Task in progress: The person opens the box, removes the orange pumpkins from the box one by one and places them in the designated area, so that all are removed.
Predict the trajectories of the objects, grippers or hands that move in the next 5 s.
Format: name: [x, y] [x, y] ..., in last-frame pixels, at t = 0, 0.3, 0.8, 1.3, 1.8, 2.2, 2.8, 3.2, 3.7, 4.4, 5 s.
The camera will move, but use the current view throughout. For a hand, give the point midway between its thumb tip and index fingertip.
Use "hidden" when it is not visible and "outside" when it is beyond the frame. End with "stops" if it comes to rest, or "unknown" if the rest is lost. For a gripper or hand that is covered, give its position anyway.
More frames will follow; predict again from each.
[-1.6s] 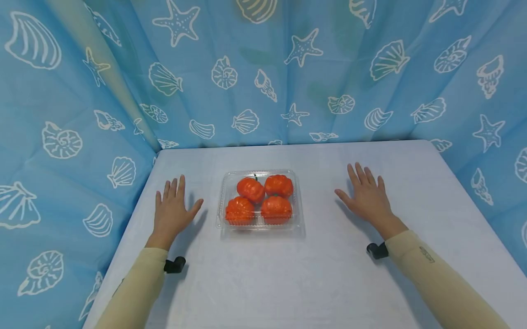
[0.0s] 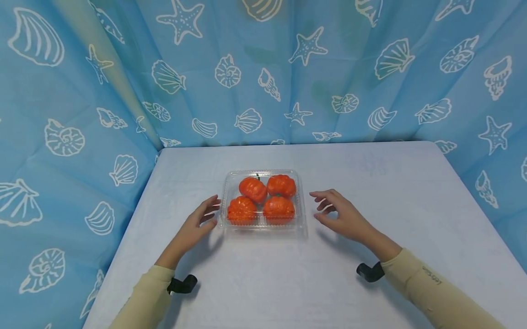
right hand: [314, 204] [308, 207] [300, 209] [298, 210] [296, 210] [295, 210] [293, 210] [294, 210] [294, 210] [290, 210] [290, 212]

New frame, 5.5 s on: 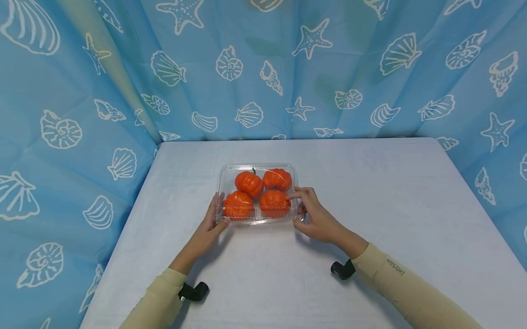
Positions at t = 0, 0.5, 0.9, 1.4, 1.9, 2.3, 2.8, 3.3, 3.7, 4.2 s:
right hand: [294, 208] [295, 208] [293, 208] [296, 206] [293, 206] [292, 209] [295, 206] [298, 186] [298, 169] [300, 150]

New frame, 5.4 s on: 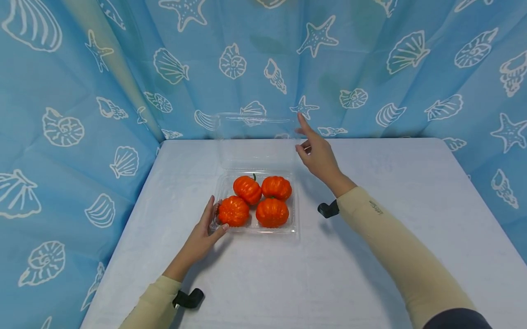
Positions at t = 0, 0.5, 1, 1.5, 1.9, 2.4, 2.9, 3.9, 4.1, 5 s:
right hand: [300, 132] [297, 144] [297, 152] [296, 159] [296, 164] [296, 163] [298, 164] [280, 188] stops

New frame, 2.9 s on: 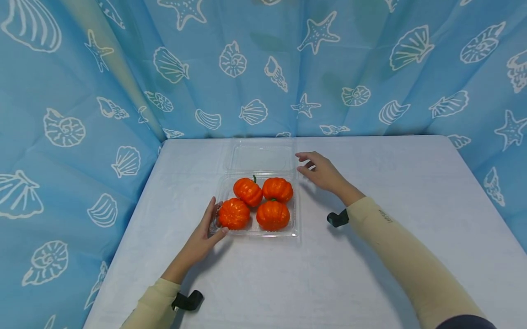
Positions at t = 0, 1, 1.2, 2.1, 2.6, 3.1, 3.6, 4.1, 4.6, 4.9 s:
small orange pumpkin: [278, 189] [278, 189] [277, 189] [276, 187] [277, 189] [279, 188] [284, 186] [288, 183] [294, 180] [300, 179]
right hand: [299, 162] [281, 187] [279, 189] [280, 188] [282, 187] [284, 186] [291, 183] [297, 180] [304, 177] [310, 175]

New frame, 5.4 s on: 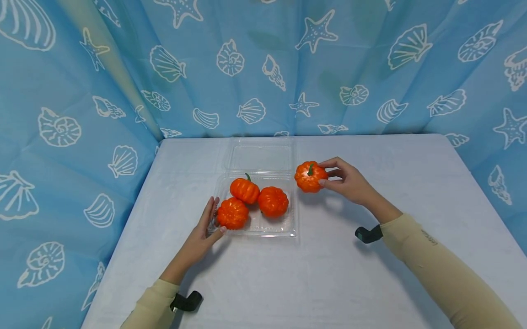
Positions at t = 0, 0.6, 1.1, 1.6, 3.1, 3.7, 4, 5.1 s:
right hand: [321, 174] [328, 179] [327, 180] [326, 178] [328, 176] [323, 174] [315, 174] [285, 187]

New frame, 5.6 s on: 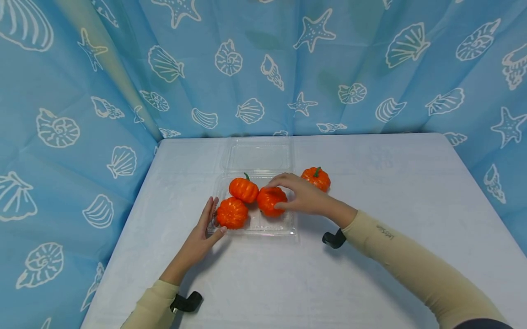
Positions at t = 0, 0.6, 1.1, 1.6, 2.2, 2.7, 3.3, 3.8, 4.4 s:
small orange pumpkin: [272, 201] [271, 203] [269, 210] [271, 209] [273, 210] [276, 211] [276, 208] [276, 204] [284, 196]
right hand: [273, 197] [269, 204] [270, 205] [272, 206] [272, 209] [275, 209] [278, 208] [281, 203] [292, 193]

